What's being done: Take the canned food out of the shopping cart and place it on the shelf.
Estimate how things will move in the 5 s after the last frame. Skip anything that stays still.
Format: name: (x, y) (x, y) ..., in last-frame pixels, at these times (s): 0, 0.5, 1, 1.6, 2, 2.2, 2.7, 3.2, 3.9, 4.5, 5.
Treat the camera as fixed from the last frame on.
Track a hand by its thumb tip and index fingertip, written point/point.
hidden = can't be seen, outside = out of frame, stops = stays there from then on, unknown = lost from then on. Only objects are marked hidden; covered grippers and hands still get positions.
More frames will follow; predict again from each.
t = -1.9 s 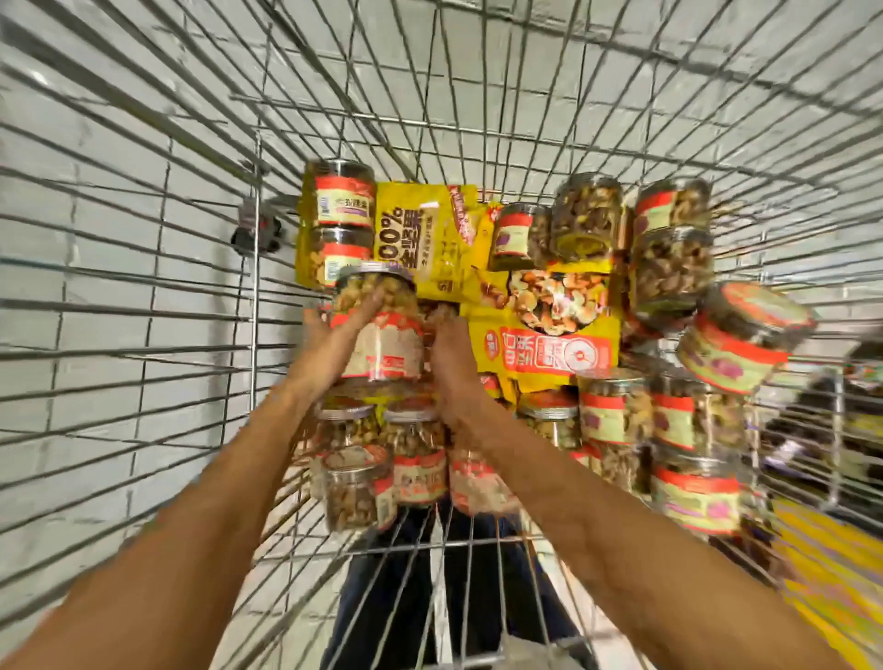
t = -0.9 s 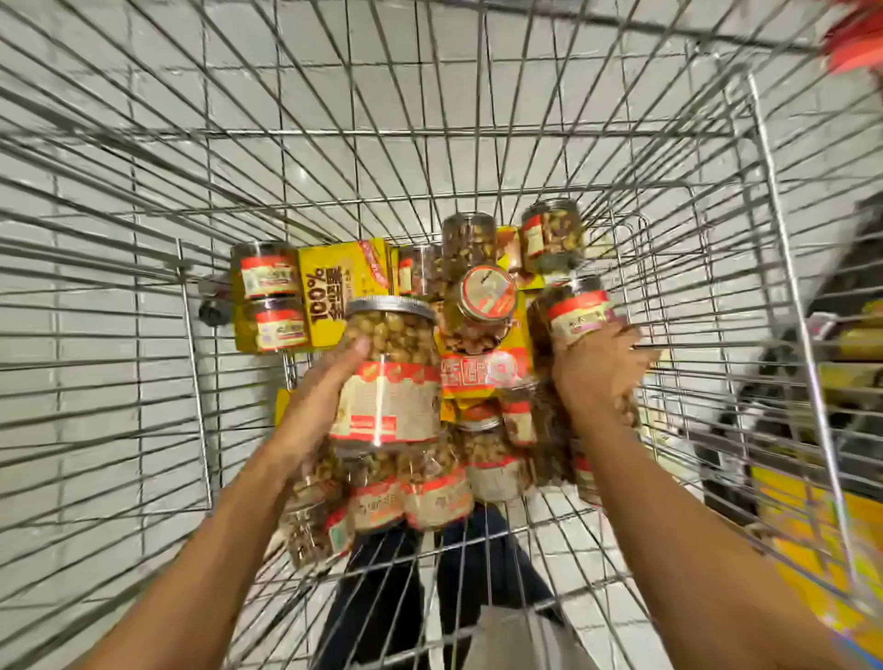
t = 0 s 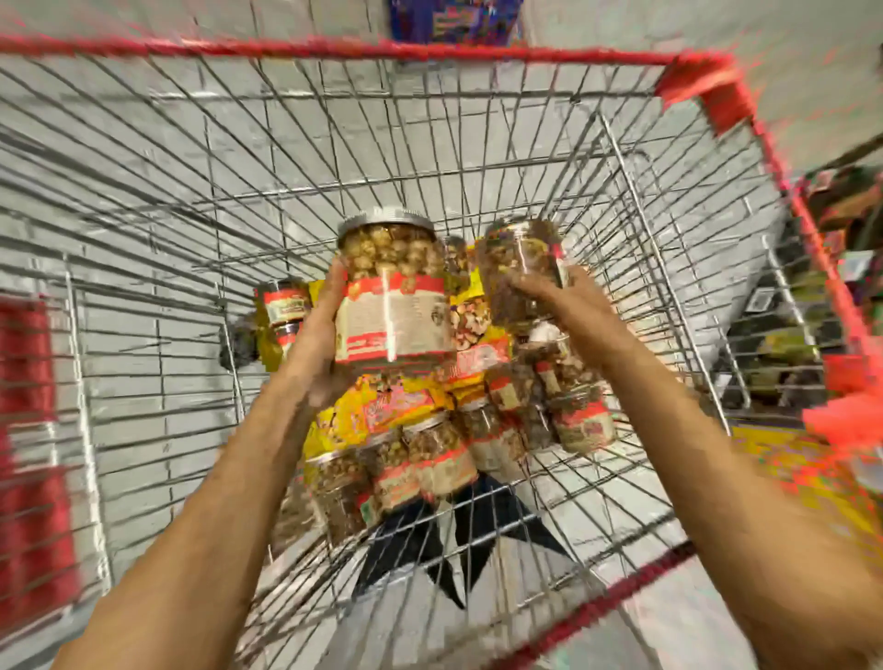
large jar of coated peanuts: (393, 290) outside hidden hidden hidden hidden hidden hidden hidden hidden hidden
small cashew jar with red and yellow label: (523, 271) outside outside hidden hidden outside outside outside outside outside outside
left hand: (344, 268)/(409, 285) outside unknown

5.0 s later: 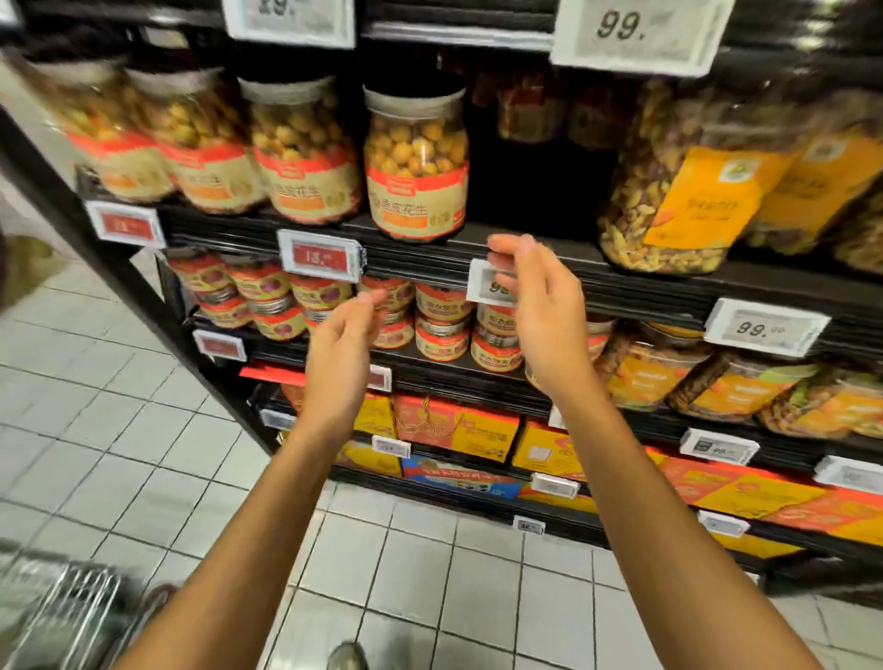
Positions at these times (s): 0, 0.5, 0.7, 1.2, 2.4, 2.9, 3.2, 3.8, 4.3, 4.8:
small cashew jar with red and yellow label: hidden hidden hidden hidden outside outside outside hidden outside (188, 364)
small cashew jar with red and yellow label: hidden hidden hidden hidden hidden outside outside hidden outside (231, 369)
left hand: (367, 296)/(397, 290) (374, 206)/(382, 186) (368, 222)/(377, 195) (124, 412)/(133, 395) outside outside outside unknown
right hand: (520, 245)/(485, 243) (463, 152)/(440, 170) (456, 165)/(433, 188) (273, 366)/(244, 381) outside outside outside outside outside (277, 349)/(291, 350)

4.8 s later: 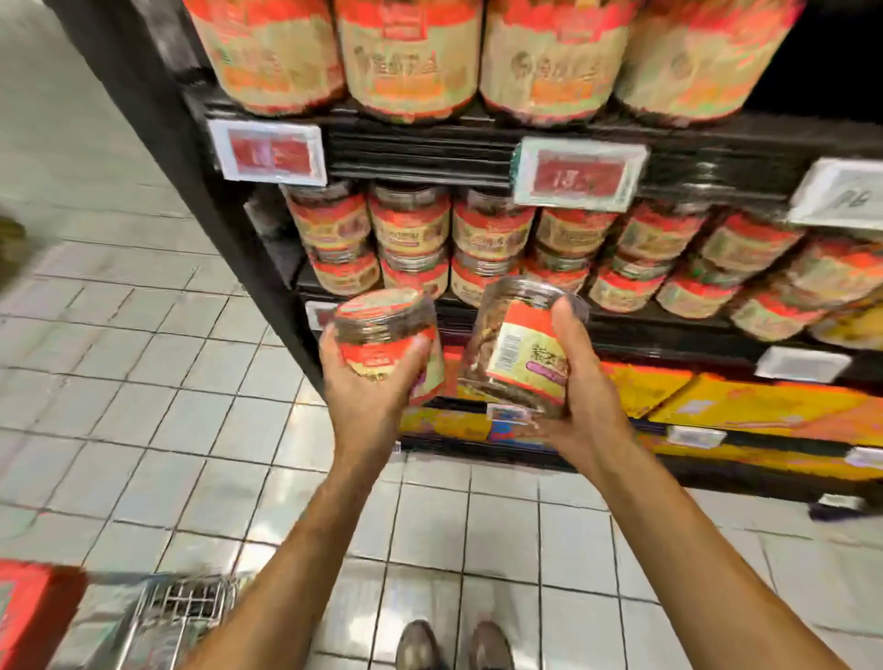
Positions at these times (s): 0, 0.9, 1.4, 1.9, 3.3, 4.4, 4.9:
small cashew jar with red and yellow label: (389, 344) (419, 269) (417, 259) (420, 273) stops
small cashew jar with red and yellow label: (523, 345) (523, 354) (500, 340) (416, 296) (418, 219) stops
left hand: (420, 337)/(365, 316) (441, 356)/(398, 309) (407, 315)/(421, 299) (392, 269)/(376, 257) (47, 616)/(90, 579) outside outside
right hand: (547, 312)/(500, 315) (523, 332)/(507, 318) (510, 303)/(493, 300) (476, 322)/(441, 308) (285, 400)/(250, 442) outside unknown

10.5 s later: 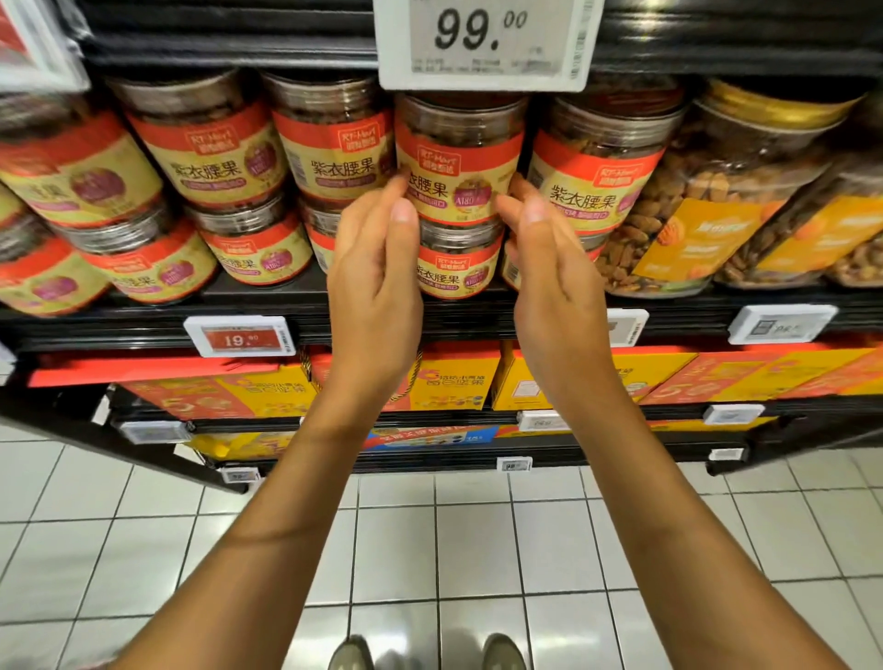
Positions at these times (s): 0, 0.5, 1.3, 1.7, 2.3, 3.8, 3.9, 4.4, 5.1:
small cashew jar with red and yellow label: hidden hidden hidden hidden outside hidden hidden (62, 385) (241, 229)
small cashew jar with red and yellow label: hidden hidden hidden hidden outside hidden hidden (242, 322) (362, 326)
left hand: (394, 205)/(400, 174) (246, 249)/(298, 237) unknown
right hand: (532, 215)/(493, 193) (573, 196)/(489, 246) unknown

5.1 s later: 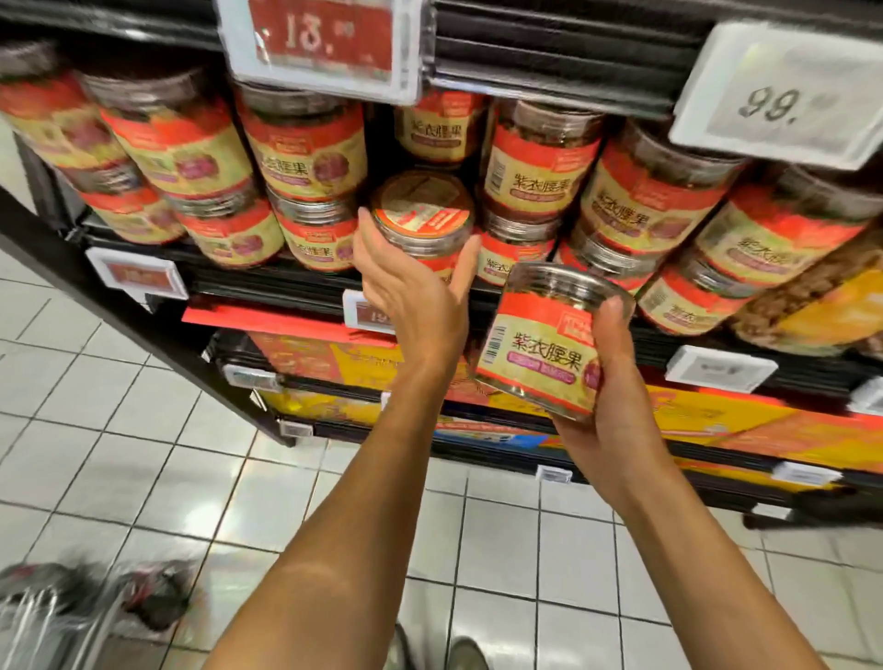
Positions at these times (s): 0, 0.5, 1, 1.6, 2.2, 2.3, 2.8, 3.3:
small cashew jar with red and yellow label: (422, 225) (422, 220) (421, 223) (423, 207) (428, 227) (427, 226) (420, 219) (420, 219)
small cashew jar with red and yellow label: (550, 340) (554, 342) (483, 340) (565, 374) (551, 388) (550, 388) (524, 358) (407, 321)
left hand: (478, 228)/(367, 212) (462, 331)/(431, 274) (481, 317)/(458, 270) (469, 221)/(419, 192) (423, 251)/(427, 199) (424, 265)/(426, 196) (417, 254)/(414, 220) (397, 295)/(388, 269)
right hand: (604, 304)/(546, 296) (606, 312)/(548, 308) (563, 291)/(495, 285) (644, 349)/(561, 333) (616, 362)/(545, 354) (614, 362)/(543, 354) (589, 326)/(520, 315) (539, 310)/(472, 281)

